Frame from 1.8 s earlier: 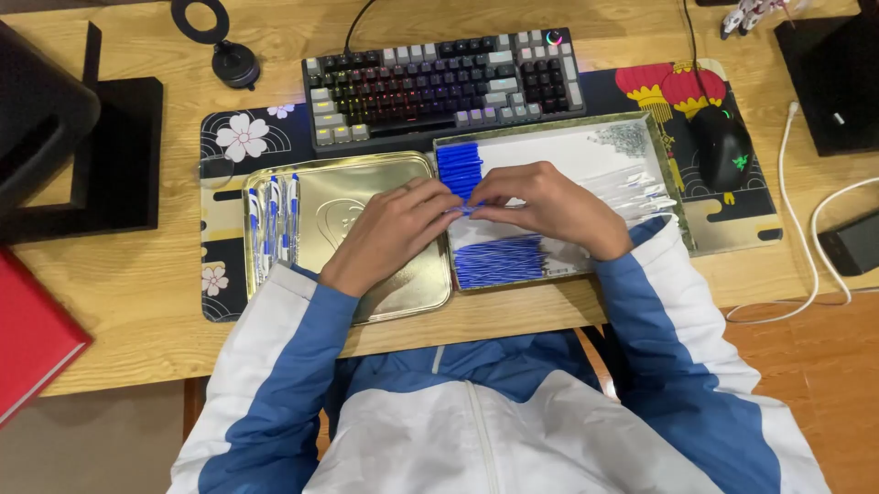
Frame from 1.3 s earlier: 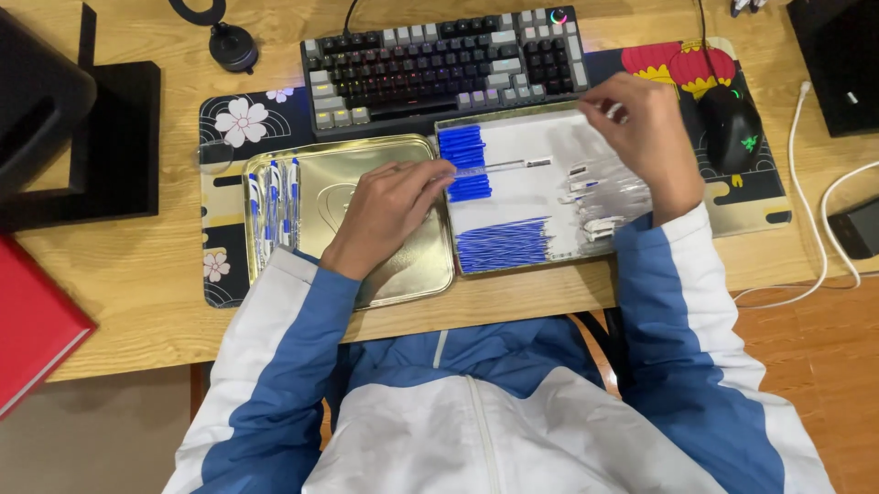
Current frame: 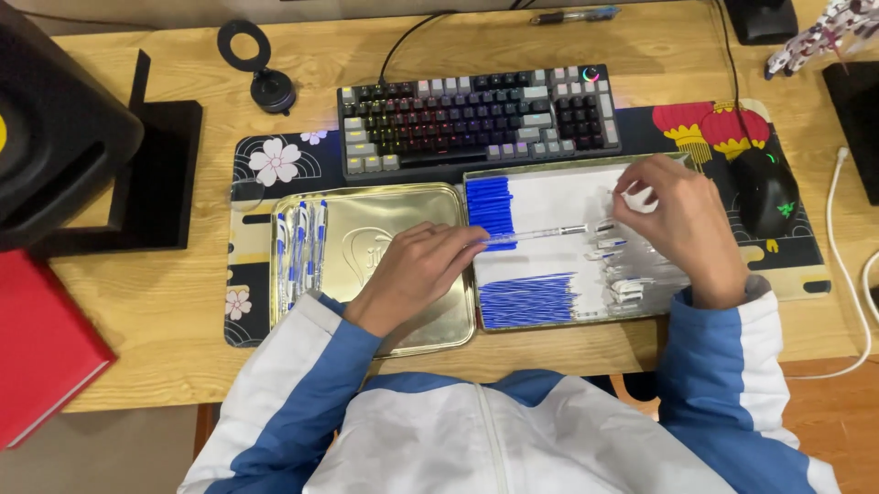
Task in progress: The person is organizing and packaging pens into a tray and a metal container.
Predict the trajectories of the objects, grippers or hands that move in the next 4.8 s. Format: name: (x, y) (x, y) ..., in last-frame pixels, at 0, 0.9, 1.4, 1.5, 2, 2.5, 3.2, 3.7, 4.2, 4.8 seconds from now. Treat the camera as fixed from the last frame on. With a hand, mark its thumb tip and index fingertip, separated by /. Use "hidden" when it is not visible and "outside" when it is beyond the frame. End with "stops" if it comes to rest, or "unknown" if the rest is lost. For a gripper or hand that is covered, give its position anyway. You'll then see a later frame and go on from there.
clear pen barrel with white clip: (530, 235) (525, 215) (517, 215) (516, 216) (519, 218) (519, 221) stops
left hand: (482, 251)/(484, 237) (471, 227)/(481, 218) (464, 227)/(474, 216) (462, 227)/(472, 215) (464, 231)/(473, 220) (464, 231)/(474, 220) (464, 232)/(474, 217) (464, 235)/(474, 219) (469, 239)/(471, 223) (472, 243)/(472, 226)
right hand: (620, 198)/(626, 199) (586, 213)/(582, 209) (588, 216)/(584, 207) (584, 216)/(580, 207) (580, 209)/(579, 202) (579, 211)/(581, 209) (580, 209)/(585, 206) (579, 212)/(584, 209) (593, 203)/(591, 207) (590, 209)/(590, 211)

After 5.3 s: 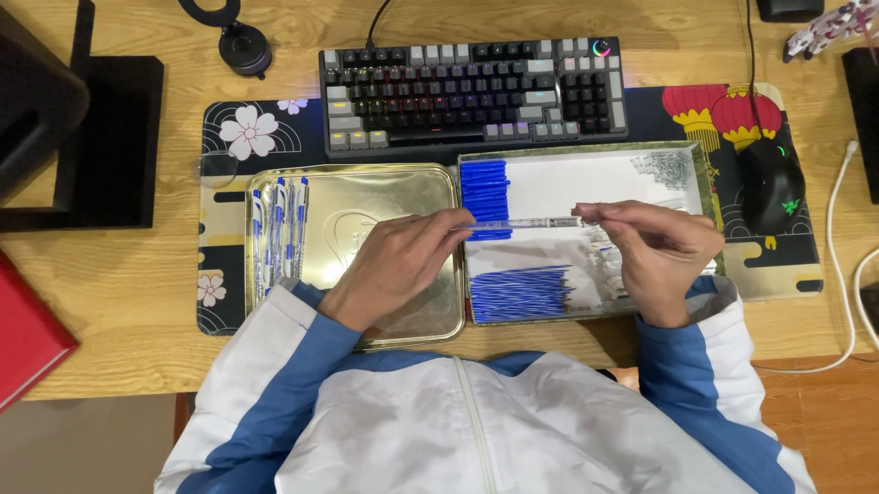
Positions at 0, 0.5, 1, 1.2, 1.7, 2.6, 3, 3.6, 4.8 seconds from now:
clear pen barrel with white clip: (522, 222) (523, 226) (522, 228) (517, 235) (505, 242) (494, 224) stops
thin blue ink refill: hidden hidden hidden hidden hidden hidden (498, 272) (554, 250) (479, 221)
left hand: (465, 240)/(469, 220) (468, 240)/(471, 224) (464, 241)/(478, 224) (466, 240)/(477, 223) (451, 242)/(464, 225) (443, 238)/(454, 219) stops
right hand: (601, 213)/(601, 213) (604, 216)/(600, 212) (573, 221)/(580, 216) (567, 237)/(563, 225) (555, 260)/(526, 233) (497, 294)/(493, 287) (498, 279)/(490, 277) (548, 249)/(542, 253) (506, 245)/(499, 224)

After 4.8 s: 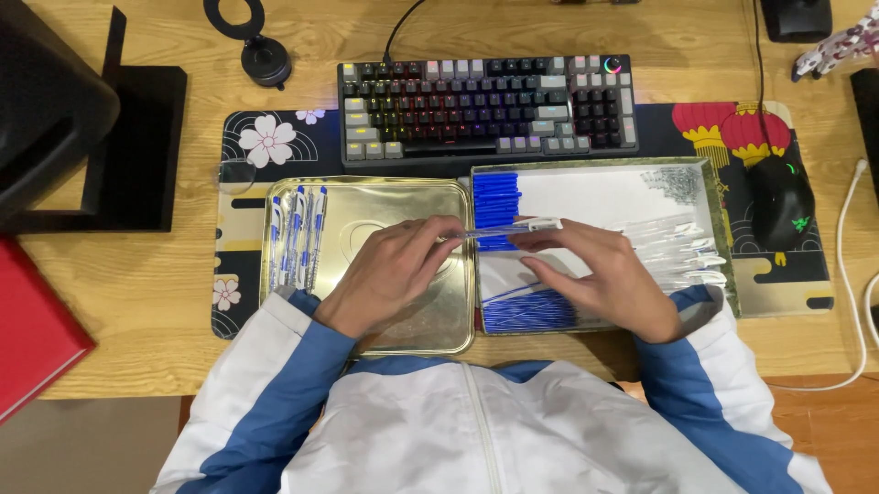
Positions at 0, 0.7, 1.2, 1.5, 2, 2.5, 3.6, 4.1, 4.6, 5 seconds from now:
blue pen plunger: hidden (499, 254) (499, 257) (504, 268) (521, 258) (508, 270) (510, 284) (507, 279) (508, 277) (515, 266)
right hand: (520, 256)/(512, 235) (510, 277)/(496, 264) (516, 274)/(500, 266) (513, 276)/(501, 266) (521, 270)/(523, 254) (506, 277)/(504, 263) (514, 287)/(502, 280) (509, 283)/(502, 279) (509, 284)/(503, 278) (520, 277)/(513, 263)

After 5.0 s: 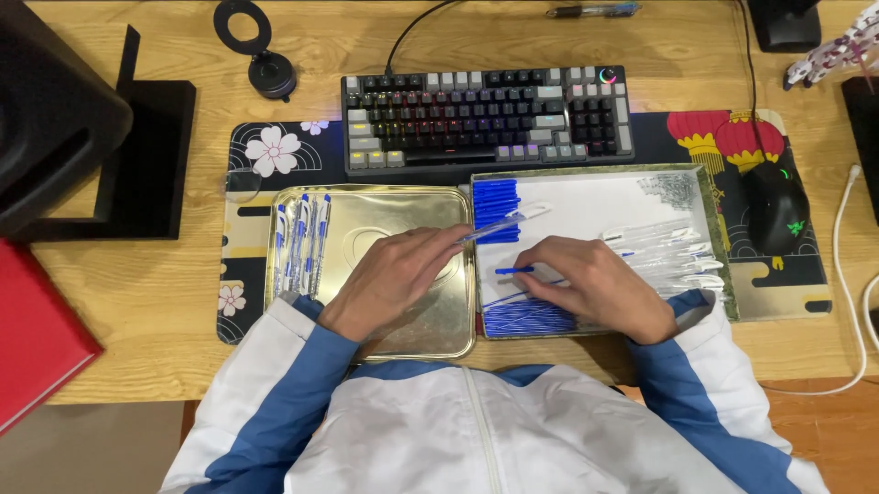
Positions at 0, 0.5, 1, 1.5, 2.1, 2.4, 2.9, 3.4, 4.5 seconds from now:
clear pen barrel with white clip: (497, 226) (495, 237) (499, 232) (500, 233) (497, 242) (499, 245) (502, 249) (501, 249) (507, 279)
blue pen plunger: (515, 270) (573, 239) (590, 232) (591, 236) (584, 243) (586, 246) (584, 251) hidden hidden
left hand: (456, 252)/(476, 231) (453, 252)/(473, 234) (452, 247)/(467, 229) (453, 247)/(468, 232) (452, 249)/(467, 235) (452, 252)/(469, 240) (453, 255)/(469, 244) (450, 253)/(469, 240) (464, 270)/(490, 256)
right hand: (519, 281)/(513, 268) (558, 246)/(554, 236) (578, 233)/(570, 223) (570, 239)/(561, 223) (574, 246)/(562, 241) (566, 249)/(557, 241) (561, 260)/(541, 251) (563, 259)/(526, 240) (530, 292)/(489, 274)

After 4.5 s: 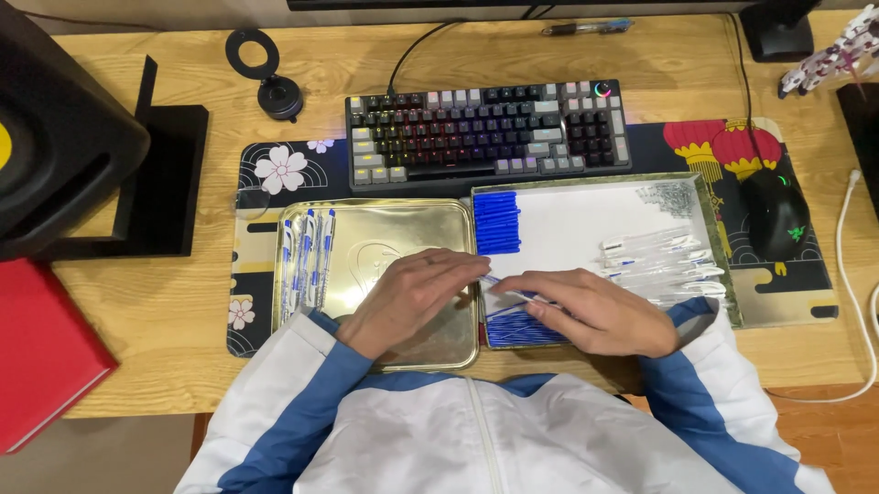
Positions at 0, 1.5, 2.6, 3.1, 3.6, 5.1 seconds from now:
clear pen barrel with white clip: (505, 288) (533, 306) (364, 291) (393, 290) (361, 274) hidden
left hand: (464, 281)/(489, 267) (503, 313)/(507, 301) (375, 301)/(366, 272) (383, 299)/(396, 269) (369, 299)/(377, 273) (366, 266)/(344, 234)
right hand: (528, 300)/(488, 284) (523, 314)/(508, 303) (526, 295)/(500, 250) (527, 291)/(501, 251) (528, 292)/(501, 258) (531, 285)/(509, 263)

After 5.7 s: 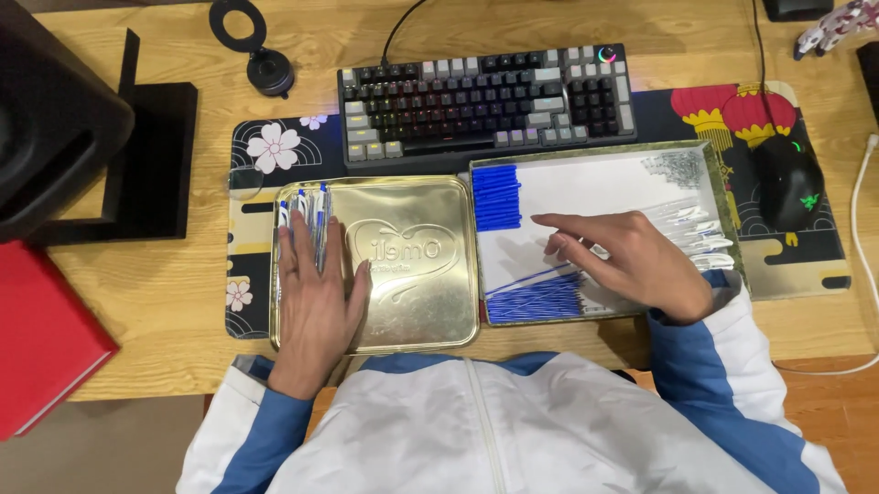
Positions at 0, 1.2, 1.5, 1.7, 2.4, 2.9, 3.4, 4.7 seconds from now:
left hand: (367, 265)/(332, 221) (364, 255)/(342, 220) (359, 255)/(338, 219) (366, 258)/(350, 221) (494, 321)/(504, 289) (495, 280)/(509, 260) (486, 266)/(501, 249) (479, 259)/(488, 238)
right hand: (561, 239)/(536, 221) (549, 243)/(531, 225) (550, 243)/(531, 225) (556, 240)/(536, 223) (638, 259)/(624, 240) (634, 253)/(625, 241) (629, 246)/(613, 233) (627, 243)/(619, 231)

